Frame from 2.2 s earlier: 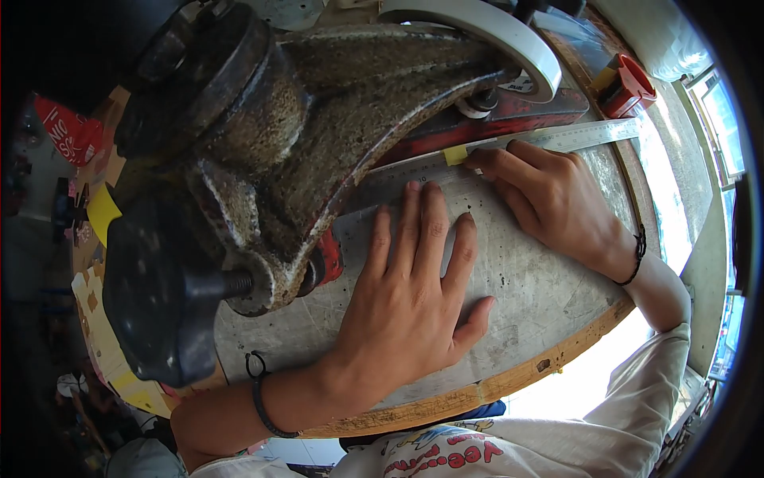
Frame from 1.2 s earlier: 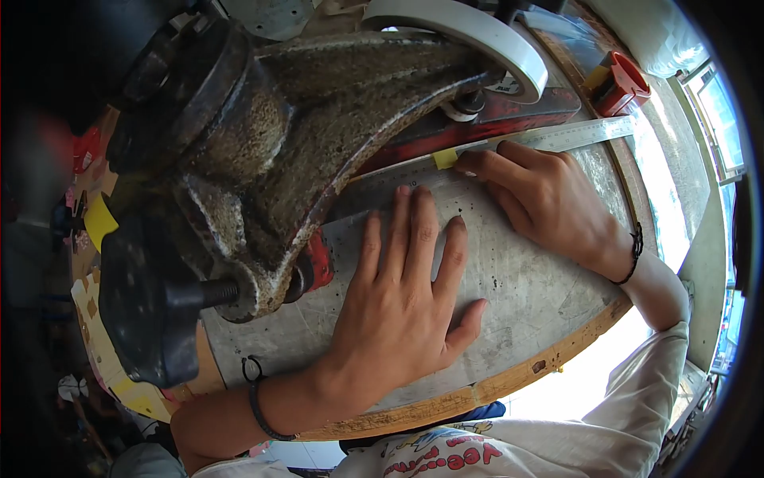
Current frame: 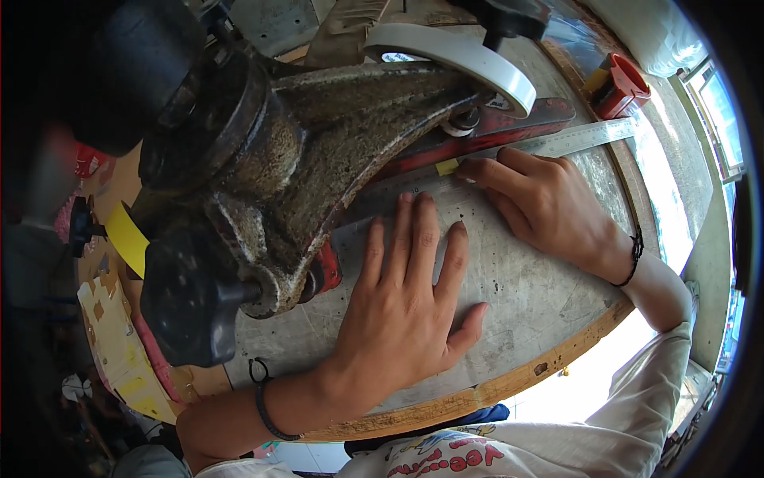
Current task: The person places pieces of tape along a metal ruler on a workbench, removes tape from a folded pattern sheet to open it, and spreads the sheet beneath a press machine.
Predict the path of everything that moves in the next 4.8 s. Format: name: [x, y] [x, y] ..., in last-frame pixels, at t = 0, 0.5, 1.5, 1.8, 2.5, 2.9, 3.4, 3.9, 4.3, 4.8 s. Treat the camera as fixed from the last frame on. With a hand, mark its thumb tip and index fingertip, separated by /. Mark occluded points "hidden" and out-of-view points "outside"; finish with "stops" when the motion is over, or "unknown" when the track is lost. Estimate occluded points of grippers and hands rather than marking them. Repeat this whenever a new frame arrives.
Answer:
long metal ruler: [432, 174] [440, 176] [446, 173] [453, 176] [455, 187] [455, 183] stops
right hand: [489, 193]/[468, 169] [496, 193]/[478, 172] [500, 203]/[474, 175] [493, 205]/[482, 181] [495, 211]/[497, 189] [491, 214]/[477, 183] [492, 208]/[469, 152] [490, 210]/[467, 154] [487, 208]/[461, 156] [498, 205]/[472, 149]

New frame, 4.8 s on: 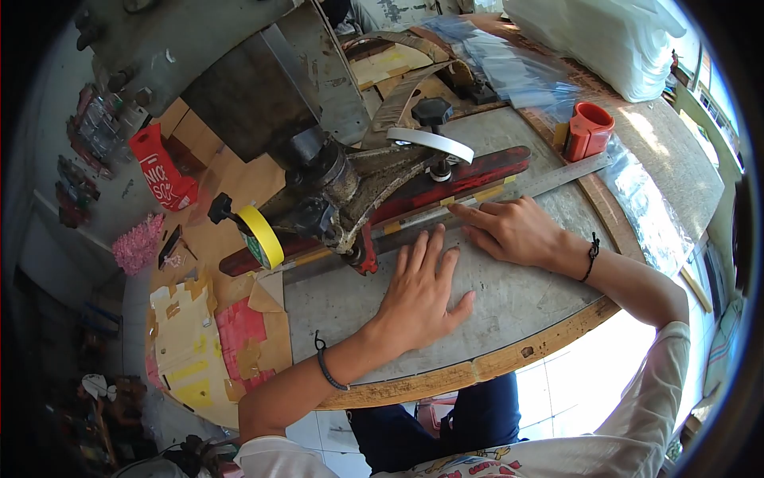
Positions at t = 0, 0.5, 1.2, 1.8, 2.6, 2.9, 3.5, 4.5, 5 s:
long metal ruler: [444, 220] [445, 220] [446, 220] [447, 219] [450, 220] [449, 229] [431, 232] stops
right hand: [476, 232]/[455, 200] [479, 228]/[458, 201] [725, 179]/[725, 168] [721, 185]/[718, 173] [560, 198]/[535, 179] [476, 199]/[459, 196] [508, 178]/[457, 184] [517, 179]/[462, 178] [521, 179]/[463, 175]

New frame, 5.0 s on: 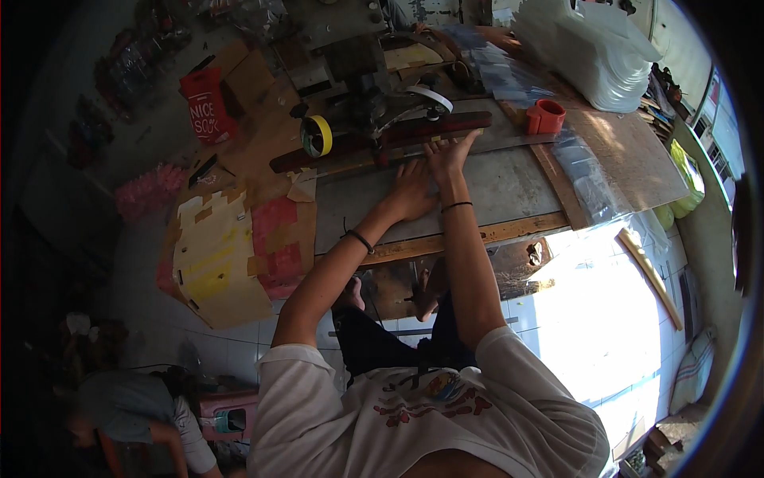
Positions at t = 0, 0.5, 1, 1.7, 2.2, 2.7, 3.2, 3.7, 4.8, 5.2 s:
left hand: [439, 197]/[432, 161] [435, 197]/[431, 161] [435, 196]/[433, 164] [436, 192]/[435, 163] [439, 191]/[438, 168] [440, 190]/[437, 168] [442, 192]/[437, 168] stops
right hand: [481, 131]/[449, 132] [464, 134]/[448, 136] [427, 152]/[420, 138] [428, 152]/[427, 136] [423, 153]/[425, 136] [422, 152]/[431, 135] [416, 152]/[441, 139] [413, 156]/[440, 138] [408, 162]/[424, 137] [413, 160]/[429, 141]

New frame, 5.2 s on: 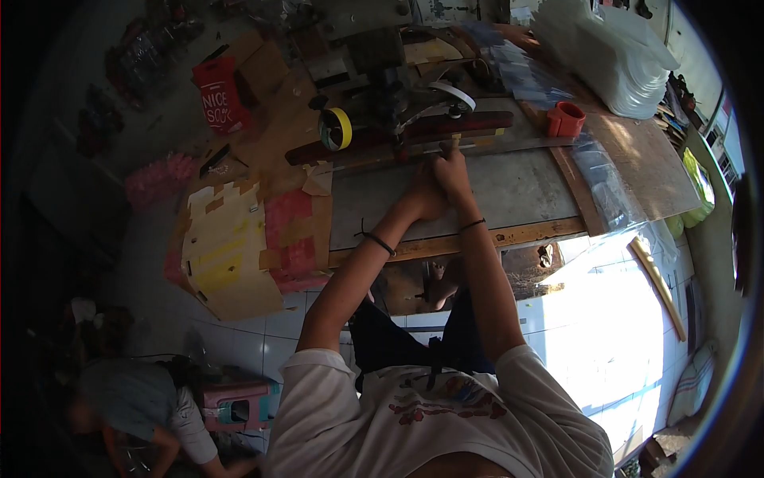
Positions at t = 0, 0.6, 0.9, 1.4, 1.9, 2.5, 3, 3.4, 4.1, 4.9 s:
left hand: [455, 193]/[459, 172] [458, 194]/[456, 171] [464, 194]/[453, 168] [463, 192]/[452, 166] [462, 192]/[453, 166] [326, 165]/[338, 160] [328, 174]/[326, 166] [337, 178]/[333, 160] [332, 180]/[328, 164] [331, 179]/[327, 166]
right hand: [433, 158]/[449, 138] [443, 162]/[440, 151] [538, 164]/[538, 145] [548, 161]/[548, 140] [538, 152]/[539, 130] [543, 158]/[543, 144] stops

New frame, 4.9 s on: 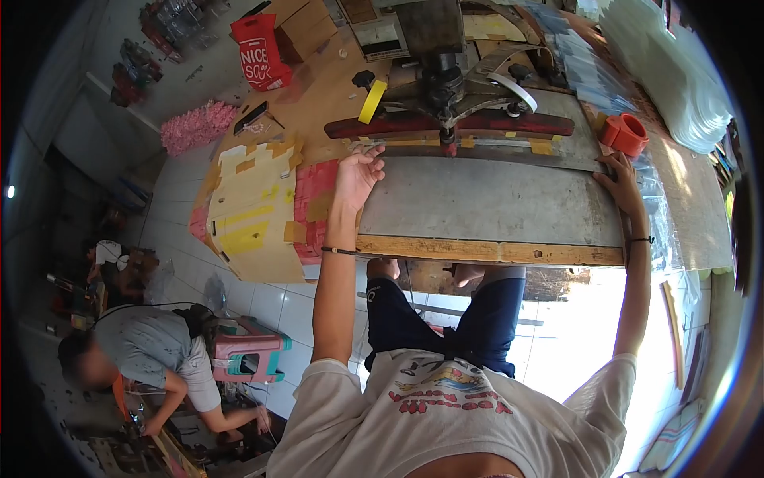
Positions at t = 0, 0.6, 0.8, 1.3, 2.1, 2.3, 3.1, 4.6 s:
left hand: [369, 158]/[367, 142] [360, 140]/[365, 141] [355, 140]/[358, 141] [375, 169]/[370, 152] stops
right hand: [597, 177]/[600, 160] [599, 178]/[602, 162] [598, 178]/[602, 163] [593, 171]/[594, 153] [600, 168]/[598, 152] [598, 167]/[596, 148] [598, 165]/[597, 149] [596, 161]/[594, 148]

